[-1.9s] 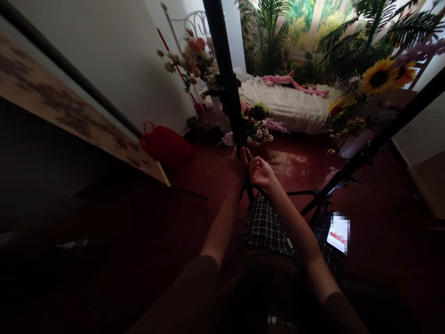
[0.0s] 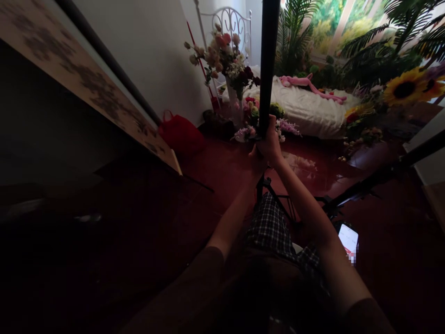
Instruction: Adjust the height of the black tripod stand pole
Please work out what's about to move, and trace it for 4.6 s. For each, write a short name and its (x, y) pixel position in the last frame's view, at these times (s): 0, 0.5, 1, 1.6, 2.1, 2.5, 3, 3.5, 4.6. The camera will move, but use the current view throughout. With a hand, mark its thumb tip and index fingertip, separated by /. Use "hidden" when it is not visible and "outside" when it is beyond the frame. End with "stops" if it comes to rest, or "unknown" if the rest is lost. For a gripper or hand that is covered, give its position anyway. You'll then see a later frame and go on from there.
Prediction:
black tripod stand pole: (264, 121) (263, 125) (263, 126) (263, 126) (263, 126) (263, 134) stops
black tripod stand pole: (386, 173) (386, 173) (386, 173) (386, 173) (386, 173) (386, 173) (386, 173) (434, 155) (441, 145)
right hand: (248, 134)/(255, 116) (275, 161)/(278, 154) (274, 160)/(276, 162) (272, 160)/(271, 172) (349, 189)/(343, 188) unknown

